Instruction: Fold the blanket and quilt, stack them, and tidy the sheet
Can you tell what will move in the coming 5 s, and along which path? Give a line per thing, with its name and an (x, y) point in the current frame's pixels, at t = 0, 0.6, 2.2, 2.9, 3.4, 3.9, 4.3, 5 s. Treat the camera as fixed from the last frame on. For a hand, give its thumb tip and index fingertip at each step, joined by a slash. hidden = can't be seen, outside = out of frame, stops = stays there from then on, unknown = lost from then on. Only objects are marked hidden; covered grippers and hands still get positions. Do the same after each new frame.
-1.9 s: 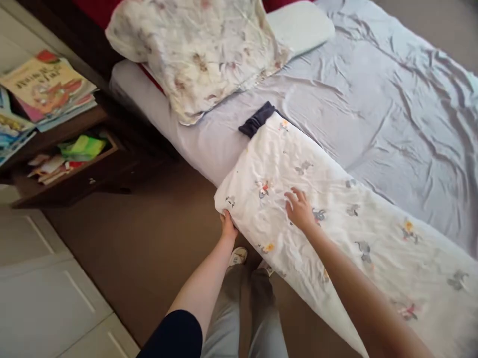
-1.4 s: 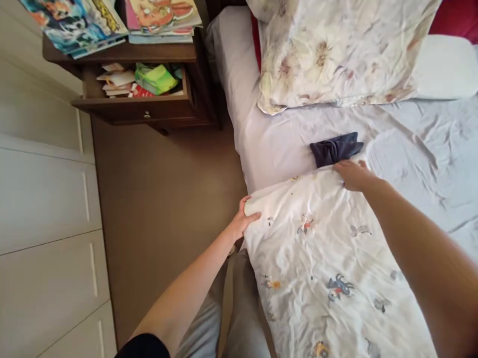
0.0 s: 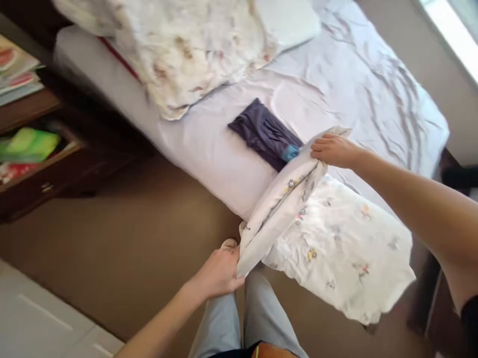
white quilt with horse print: (329, 234) (368, 268) (386, 216) stops
white fleece blanket with small prints: hidden (443, 297) (424, 292) outside (369, 276) (419, 288) (422, 284) (409, 274)
left hand: (239, 275)/(241, 268) outside/(376, 344) (396, 262)/(387, 253) unknown
right hand: (312, 154)/(313, 159) (434, 247)/(427, 253) (385, 290)/(382, 286) outside (353, 317)/(352, 315) (392, 245)/(381, 236) (403, 244)/(396, 239) (379, 208)/(375, 209)

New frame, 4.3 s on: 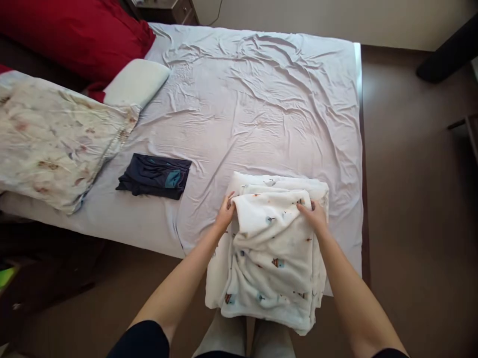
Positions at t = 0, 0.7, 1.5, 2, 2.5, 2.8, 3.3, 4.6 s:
white quilt with horse print: (273, 186) (273, 186) (273, 186) (273, 186) (273, 186) (273, 186) (273, 186) (226, 236)
white fleece blanket with small prints: (270, 257) (268, 249) (275, 245) (275, 243) (271, 232) (270, 240) (270, 245) (270, 255)
left hand: (235, 201)/(233, 193) (244, 181)/(241, 185) (248, 197)/(241, 197) (251, 211)/(245, 203) (273, 248)/(272, 250) (225, 310)/(223, 316) (206, 294)/(211, 277) (219, 223)/(226, 231)
right hand: (298, 206)/(304, 201) (269, 180)/(269, 183) (294, 208)/(290, 203) (295, 211)/(290, 212) (283, 250)/(281, 251) (243, 302)/(240, 307) (243, 287)/(233, 281) (328, 245)/(318, 247)

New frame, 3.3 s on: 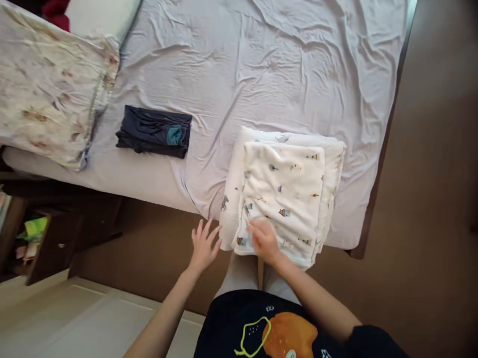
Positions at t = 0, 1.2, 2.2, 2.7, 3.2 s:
white quilt with horse print: (235, 184) (235, 194) (245, 172) stops
white fleece blanket with small prints: (282, 199) (279, 211) (292, 190) stops
folded navy garment with teal cuffs: (155, 131) (155, 131) (155, 131) (145, 133) (175, 141)
left hand: (221, 240)/(224, 228) (228, 182)/(235, 190) unknown
right hand: (255, 234)/(246, 229) (339, 203)/(326, 206) (194, 151)/(201, 151) (163, 135)/(169, 135) (216, 188)/(230, 185)

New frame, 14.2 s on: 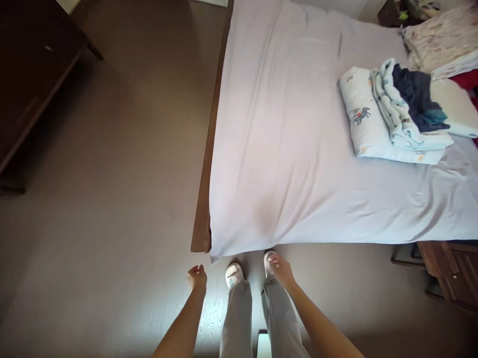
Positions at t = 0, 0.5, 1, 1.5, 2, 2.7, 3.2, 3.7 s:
pale lilac bed sheet: (306, 139) (306, 139) (306, 139) (306, 139) (306, 139) hidden hidden (308, 1)
right hand: (270, 261)/(268, 259) (250, 194)/(254, 184) (237, 169)/(253, 164) (238, 85)/(247, 80) (247, 28)/(260, 32) outside/(276, 5) unknown

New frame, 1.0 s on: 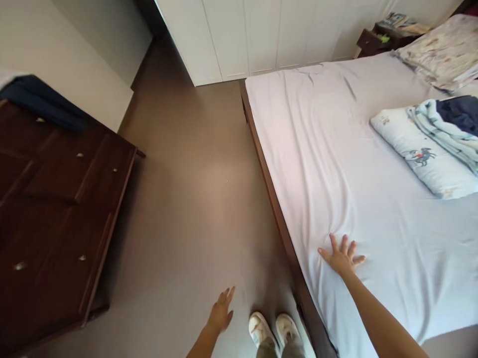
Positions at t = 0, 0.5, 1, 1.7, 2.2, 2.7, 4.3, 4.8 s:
pale lilac bed sheet: (358, 179) (358, 179) (358, 179) hidden hidden (309, 61) (303, 87) (317, 109)
left hand: (228, 311)/(233, 286) (282, 156)/(288, 152) (260, 102)/(267, 101) unknown
right hand: (322, 246)/(333, 234) (284, 156)/(289, 148) (268, 102)/(278, 100) (271, 68)/(276, 69) unknown

